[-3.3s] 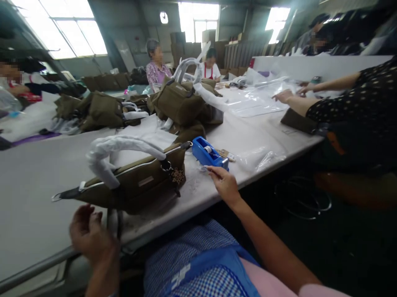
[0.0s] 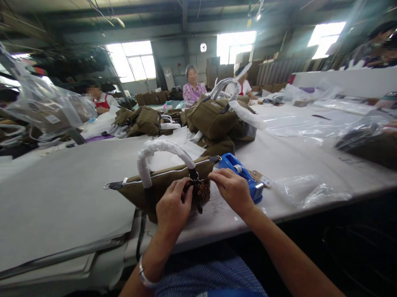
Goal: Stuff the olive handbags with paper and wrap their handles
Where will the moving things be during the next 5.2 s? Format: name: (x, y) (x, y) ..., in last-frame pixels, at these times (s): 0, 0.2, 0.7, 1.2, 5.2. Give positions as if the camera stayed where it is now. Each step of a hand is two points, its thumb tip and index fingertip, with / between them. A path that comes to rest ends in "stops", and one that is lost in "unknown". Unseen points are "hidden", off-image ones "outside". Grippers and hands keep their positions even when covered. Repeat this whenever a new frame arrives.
right hand: (214, 177)/(207, 176) (213, 178)/(207, 177) (208, 183)/(203, 181) (206, 181)/(200, 181) (204, 190)/(201, 186)

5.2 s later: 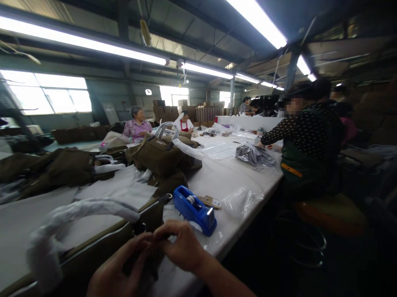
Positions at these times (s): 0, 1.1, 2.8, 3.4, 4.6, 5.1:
leopard-print flower bag charm: (152, 252) (143, 263) hidden (139, 268) (145, 252) (148, 251)
white wrapping sheet: hidden hidden outside (153, 274) (146, 284) (151, 285)
right hand: (155, 245)/(149, 243) (142, 274)/(142, 259) (192, 269)/(182, 261) (159, 248)/(150, 248) (142, 259)/(141, 244) outside/(167, 286)

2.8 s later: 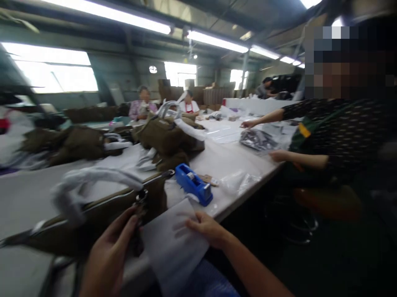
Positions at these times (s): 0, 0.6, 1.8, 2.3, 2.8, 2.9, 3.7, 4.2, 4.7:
leopard-print flower bag charm: hidden (141, 221) (146, 211) (148, 210) (147, 214) (147, 215) (142, 217) (137, 216) (137, 215)
white wrapping sheet: (174, 246) (152, 226) (147, 232) (151, 234) (148, 227) (148, 231) (142, 227) (143, 226) (146, 229)
right hand: (184, 225)/(176, 221) (156, 208)/(150, 209) (143, 214)/(142, 205) (168, 248)/(164, 237) (160, 214)/(160, 205) (158, 218)/(159, 206) (151, 217)/(151, 206) (155, 243)/(159, 217) (160, 275)/(165, 276)

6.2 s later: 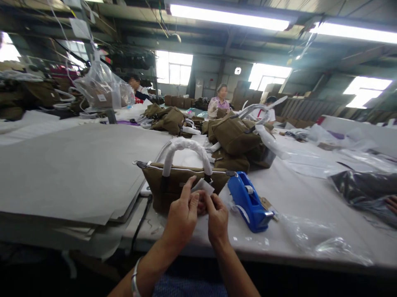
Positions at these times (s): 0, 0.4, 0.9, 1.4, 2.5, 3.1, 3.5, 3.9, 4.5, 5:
white wrapping sheet: (203, 190) (196, 205) (195, 210) (196, 209) (195, 210) (194, 210) (194, 208) (196, 210) (201, 210) (200, 210)
left hand: (199, 194)/(195, 178) (197, 192)/(193, 184) (208, 199)/(204, 197) (208, 196)/(204, 195) (207, 197)/(203, 195) (206, 197)/(203, 196) (205, 196)/(204, 195) (207, 197)/(206, 197) (210, 199)/(208, 195) (209, 195)/(207, 195)
right hand: (205, 194)/(202, 201) (207, 194)/(205, 205) (214, 197)/(210, 198) (261, 199)/(260, 204) (260, 226)/(256, 226) (207, 188)/(209, 197) (211, 187)/(210, 193) (208, 193)/(211, 190) (212, 188)/(202, 192) (200, 223)/(202, 211)

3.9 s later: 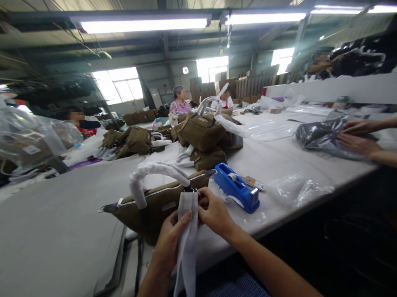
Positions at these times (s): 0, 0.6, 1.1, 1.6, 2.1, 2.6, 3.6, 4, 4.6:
white wrapping sheet: (188, 229) (192, 228) (192, 227) (194, 223) (192, 231) stops
left hand: (192, 211)/(194, 210) (196, 211)/(195, 206) (195, 208)/(194, 207) (199, 204)/(195, 209) (192, 241)/(192, 234) (190, 241)/(189, 234) (188, 239)/(184, 232) (191, 246)/(184, 234) (187, 244)/(184, 234)
right hand: (194, 205)/(196, 200) (193, 200)/(187, 208) (197, 240)/(196, 225) (197, 256)/(195, 248) (194, 250)/(193, 249) (244, 183)/(245, 187) (246, 215)/(247, 218) (187, 241)/(192, 249) (195, 234)/(203, 248)

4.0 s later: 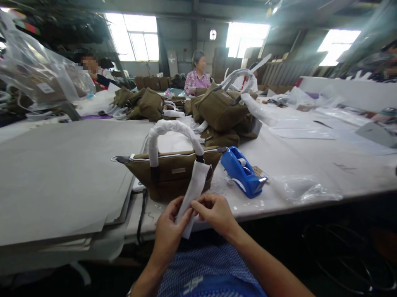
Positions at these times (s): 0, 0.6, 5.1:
white wrapping sheet: (194, 196) (193, 197) (199, 186)
brown cardboard hang tag: (259, 172) (259, 172) (264, 161)
left hand: (192, 208)/(186, 198) (190, 206)/(186, 198) (206, 198)/(206, 194)
right hand: (191, 203)/(193, 210) (198, 200)/(201, 213) (270, 157)/(263, 154)

